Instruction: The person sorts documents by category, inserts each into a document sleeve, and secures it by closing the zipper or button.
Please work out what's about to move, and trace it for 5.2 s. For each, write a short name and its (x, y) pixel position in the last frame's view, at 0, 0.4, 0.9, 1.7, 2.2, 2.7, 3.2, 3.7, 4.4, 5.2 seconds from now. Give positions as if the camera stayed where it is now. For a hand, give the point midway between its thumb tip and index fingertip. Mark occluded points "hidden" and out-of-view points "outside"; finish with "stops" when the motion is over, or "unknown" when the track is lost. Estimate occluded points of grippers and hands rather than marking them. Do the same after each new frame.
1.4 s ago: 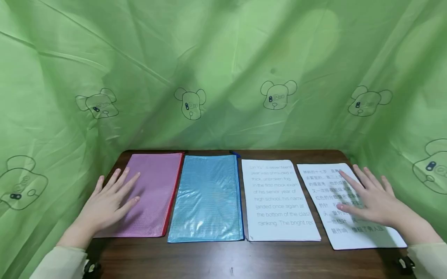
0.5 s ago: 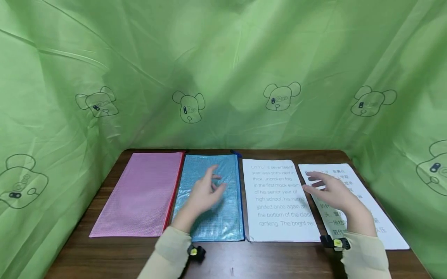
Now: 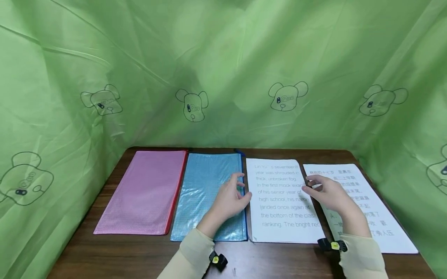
white document with English text: (281, 198) (281, 198) (281, 199) (277, 193) (267, 178) (262, 176) (270, 176) (284, 182) (285, 186) (289, 189)
left hand: (246, 184) (248, 188) (252, 194) (252, 191) (237, 176) (232, 174) (235, 175) (241, 188) (244, 195) (238, 187)
right hand: (305, 185) (304, 189) (302, 191) (299, 190) (294, 176) (285, 173) (292, 173) (304, 178) (304, 181) (309, 182)

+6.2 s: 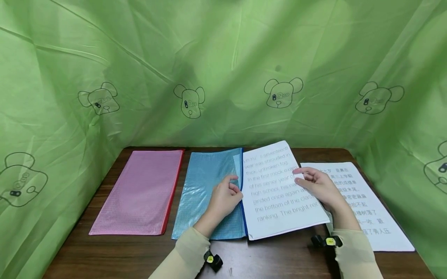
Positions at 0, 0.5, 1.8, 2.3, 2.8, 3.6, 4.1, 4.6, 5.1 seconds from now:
white document with English text: (279, 188) (276, 186) (236, 190) (235, 190) (224, 193) (220, 196) (216, 196) stops
left hand: (238, 186) (240, 189) (241, 188) (240, 189) (246, 191) (247, 194) (236, 190) (232, 164) (233, 155)
right hand: (294, 178) (293, 174) (256, 180) (261, 182) (251, 187) (249, 191) (261, 185) (259, 168) (251, 153)

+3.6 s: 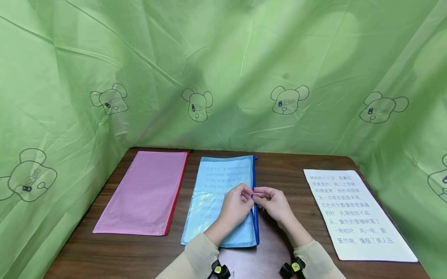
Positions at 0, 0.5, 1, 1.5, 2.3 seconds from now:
left hand: (251, 199) (241, 194) (237, 168) (238, 159) (244, 158)
right hand: (253, 195) (265, 190) (264, 172) (255, 158) (249, 160)

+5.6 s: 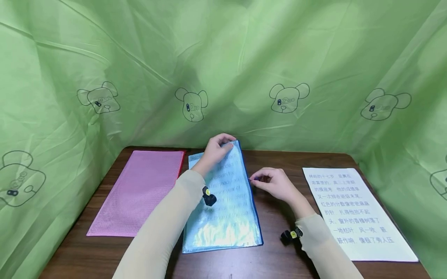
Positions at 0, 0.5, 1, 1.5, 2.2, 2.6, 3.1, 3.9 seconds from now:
left hand: (233, 142) (219, 133) (207, 133) (217, 137) (238, 149) (262, 156) (304, 188) (314, 204)
right hand: (251, 182) (257, 199) (266, 216) (264, 207) (291, 185) (328, 182) (367, 198) (368, 210)

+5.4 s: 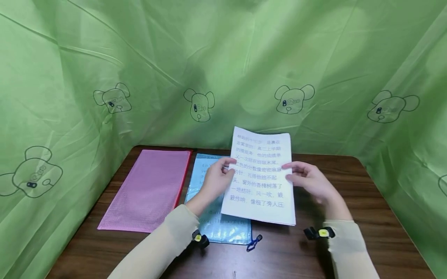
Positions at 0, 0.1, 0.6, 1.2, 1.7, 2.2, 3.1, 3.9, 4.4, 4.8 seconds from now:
white document with Chinese text: (260, 175) (253, 174) (223, 175) (212, 183) (214, 185) (216, 182) (219, 187) stops
left hand: (234, 166) (227, 166) (198, 171) (183, 178) (186, 178) (183, 175) (180, 183) (179, 185) stops
right hand: (285, 174) (277, 173) (244, 173) (233, 181) (236, 185) (238, 183) stops

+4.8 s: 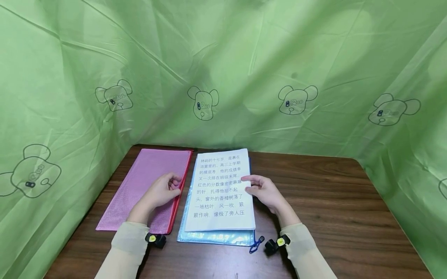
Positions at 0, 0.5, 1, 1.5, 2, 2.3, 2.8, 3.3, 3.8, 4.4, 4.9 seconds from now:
pink mesh zipper sleeve: (149, 189) (149, 188) (156, 188) (162, 184) (167, 187) (167, 187) (166, 192) (168, 192) (175, 193) (175, 194) (179, 196)
white document with Chinese text: (221, 189) (222, 188) (225, 185) (226, 189) (229, 187) (229, 183) (222, 185) (215, 185) (210, 189) (208, 191) (203, 193)
left hand: (178, 186) (176, 181) (180, 177) (186, 176) (192, 180) (192, 180) (192, 184) (193, 184) (199, 185) (200, 186) (204, 188)
right hand: (243, 185) (243, 185) (248, 180) (248, 179) (248, 176) (249, 173) (245, 175) (236, 179) (229, 182) (231, 183) (228, 186)

